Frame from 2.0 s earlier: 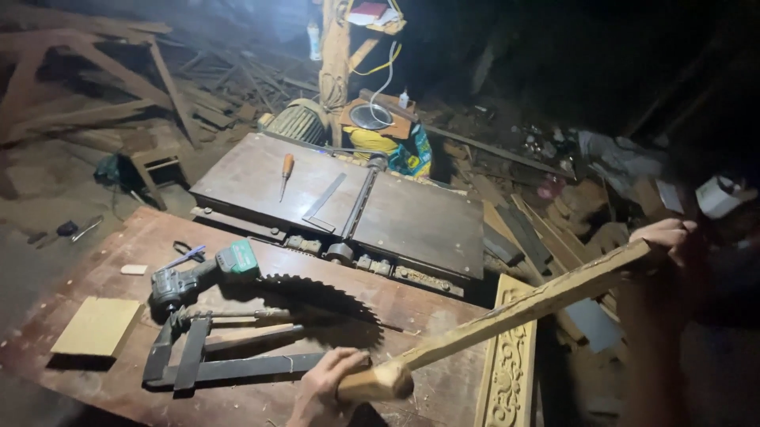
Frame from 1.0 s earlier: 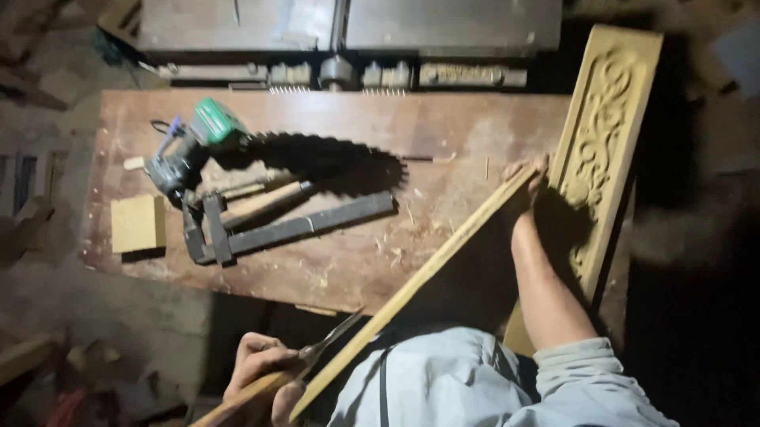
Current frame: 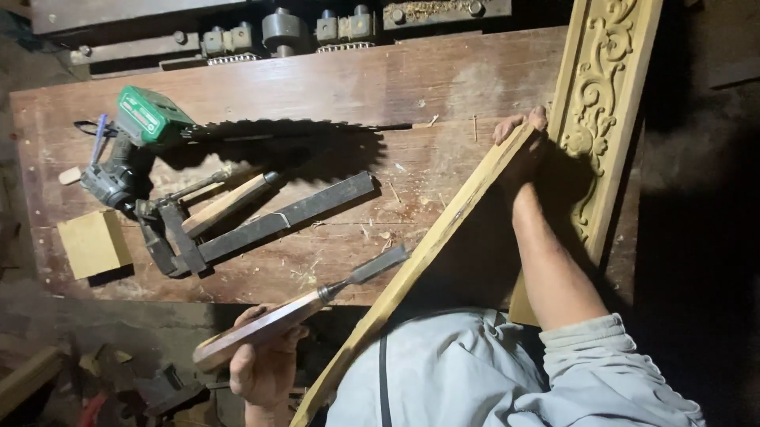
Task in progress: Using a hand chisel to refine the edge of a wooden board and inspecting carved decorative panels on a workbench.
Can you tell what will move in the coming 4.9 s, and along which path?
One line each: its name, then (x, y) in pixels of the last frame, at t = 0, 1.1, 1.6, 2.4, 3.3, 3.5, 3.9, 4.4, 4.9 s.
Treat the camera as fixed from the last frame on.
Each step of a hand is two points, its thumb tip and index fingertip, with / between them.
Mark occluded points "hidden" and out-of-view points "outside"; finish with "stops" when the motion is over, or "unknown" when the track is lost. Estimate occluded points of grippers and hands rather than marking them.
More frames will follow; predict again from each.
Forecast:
carved wooden panel with a splintered corner: (412, 273) (414, 268) (418, 262) (418, 256) (425, 248) (425, 251) (423, 245) (433, 251) (439, 248)
wood-handled chisel: (309, 305) (369, 303) (380, 291) (391, 269) (434, 221) (453, 196) (461, 182) (345, 351) (341, 360)
left hand: (249, 340)/(264, 305) (328, 353)/(328, 318) (340, 340)/(340, 308) (355, 318)/(352, 286) (398, 270)/(396, 238) (408, 253)/(407, 223) (420, 232)/(417, 203) (309, 405)/(305, 374) (308, 406)/(303, 374)
right hand: (540, 109)/(518, 127) (535, 112)/(521, 123) (523, 118)/(515, 134) (516, 119)/(504, 137) (518, 118)/(501, 137) (511, 122)/(495, 139) (517, 119)/(500, 130) (527, 121)/(511, 135) (541, 115)/(526, 131)

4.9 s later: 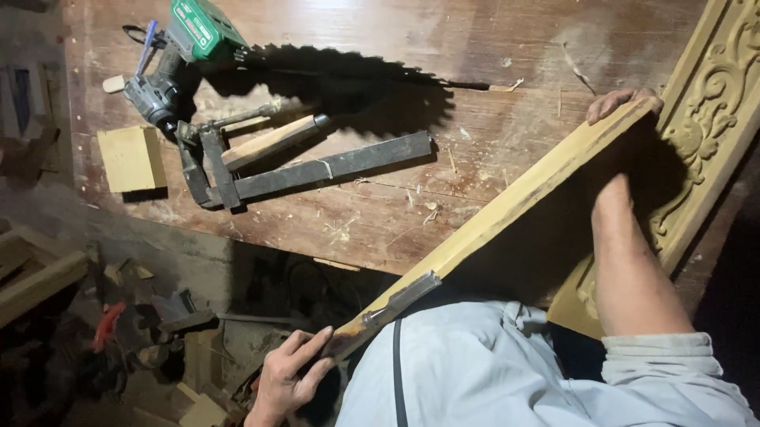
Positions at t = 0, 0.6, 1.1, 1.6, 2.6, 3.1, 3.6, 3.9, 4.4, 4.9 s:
carved wooden panel with a splintered corner: (484, 228) (471, 236) (480, 230) (485, 222) (490, 220) (465, 223) (521, 171) (550, 143) (531, 166) (530, 172)
wood-handled chisel: (368, 323) (366, 313) (401, 283) (407, 278) (278, 321) (240, 346) (334, 278) (366, 299) (361, 386) (362, 394)
left hand: (329, 361)/(328, 330) (324, 347)/(326, 318) (349, 329)/(352, 299) (357, 321)/(357, 290) (284, 376)/(271, 359) (286, 379)/(285, 369) (358, 335)/(335, 319) (362, 372)/(343, 344) outside/(330, 405) outside/(331, 420)
right hand: (647, 96)/(621, 113) (642, 99)/(619, 115) (638, 100)/(613, 114) (643, 92)/(610, 112) (613, 55)/(598, 67) unknown

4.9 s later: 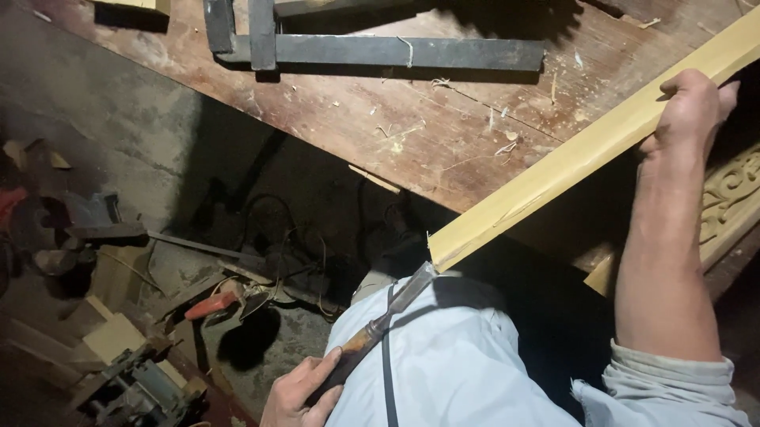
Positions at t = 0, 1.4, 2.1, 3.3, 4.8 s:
carved wooden panel with a splintered corner: (623, 126) (617, 127) (623, 123) (622, 128) (634, 106)
wood-handled chisel: (375, 326) (375, 312) (413, 277) (459, 229) (552, 172)
left hand: (339, 388)/(336, 348) (334, 363)/(337, 329) (367, 325)/(375, 294) (393, 273)/(407, 239) (490, 214)/(507, 176)
right hand: (669, 92)/(737, 84) (670, 96)/(740, 73) (677, 93)/(752, 77) (674, 88)/(746, 77) (737, 41)/outside

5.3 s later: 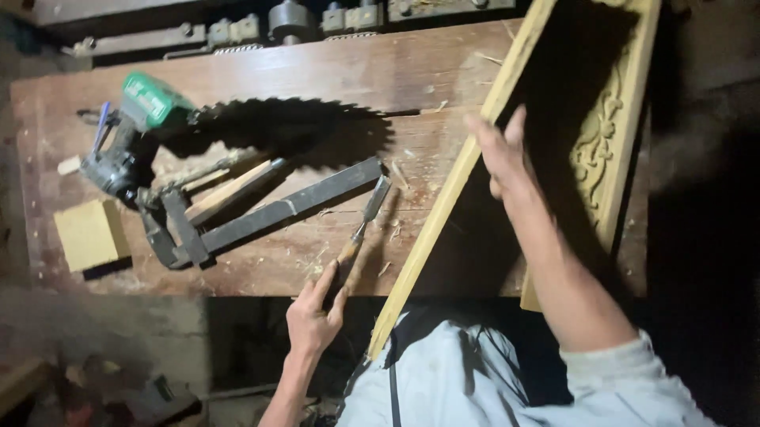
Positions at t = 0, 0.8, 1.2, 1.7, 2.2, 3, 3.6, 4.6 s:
carved wooden panel with a splintered corner: (469, 160) (488, 157) (454, 207) (450, 196) (358, 180) (386, 219) (420, 198) (448, 171)
left hand: (346, 289)/(334, 262) (356, 370)/(355, 350) (345, 374)/(349, 358) (355, 370)/(349, 338) (199, 354)/(215, 327) (263, 392)/(239, 339) (299, 393)/(267, 361) (358, 350)/(347, 339)
right hand: (473, 116)/(524, 111) (529, 148)/(516, 122) (522, 140)/(504, 126) (528, 192)/(550, 168) (469, 97)/(494, 51) (398, 239)/(395, 217) (407, 166)/(414, 129) (413, 303)/(417, 297)

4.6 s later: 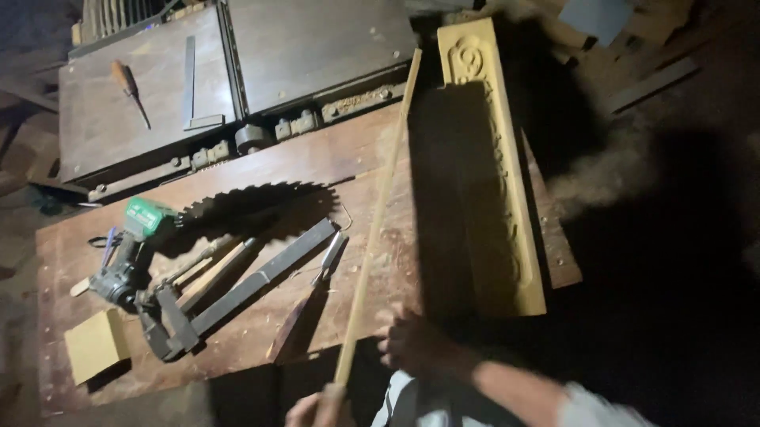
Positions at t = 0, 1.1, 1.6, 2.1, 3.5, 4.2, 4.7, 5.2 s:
carved wooden panel with a splintered corner: (380, 213) (406, 202) stops
wood-handled chisel: (311, 294) (311, 294) (311, 294) (371, 374) (402, 363) (401, 360) (404, 353) (418, 331)
carved wooden panel: (493, 172) (492, 192) (489, 200) (501, 200) (493, 215) (490, 216) (486, 220) (483, 222)
left hand: (338, 393)/(324, 381) (446, 381)/(426, 335) (358, 322)/(350, 300) (360, 401)/(360, 381) (388, 406)/(386, 357) (380, 407)/(388, 351) (393, 384)/(393, 341) (404, 364)/(399, 326)
right hand: (394, 345)/(398, 340) (461, 295)/(462, 279) (474, 180)/(512, 158) (495, 168)/(530, 144) (496, 169)/(527, 145) (496, 167)/(525, 146) (501, 169)/(527, 148) (496, 170)/(523, 142)

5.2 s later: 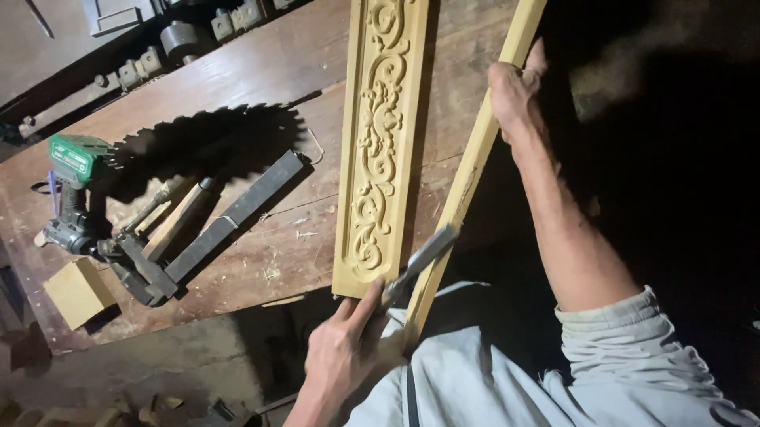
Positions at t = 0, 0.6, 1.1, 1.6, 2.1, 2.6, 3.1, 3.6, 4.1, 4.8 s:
wood-handled chisel: (395, 288) (386, 314) (396, 279) (404, 261) (408, 231) (412, 219) (416, 214) (341, 287) (323, 333) (381, 301)
carved wooden panel: (482, 140) (483, 145) (480, 141) (479, 139) (481, 132) (483, 131) (483, 129) (476, 135) (457, 125) (525, 5)
left hand: (383, 319)/(376, 281) (367, 356)/(370, 308) (402, 319)/(383, 274) (392, 295)/(386, 248) (400, 265)/(392, 225) (404, 250)/(399, 211) (409, 240)/(404, 205) (342, 314)/(339, 286) (340, 353)/(332, 331) (403, 317)/(388, 302)
right hand: (499, 73)/(541, 25) (504, 69)/(539, 32) (498, 69)/(541, 22) (497, 68)/(534, 33) (499, 69)/(537, 28) (494, 69)/(536, 26) (498, 66)/(540, 25) (490, 70)/(527, 33) (464, 167)/(433, 152) outside

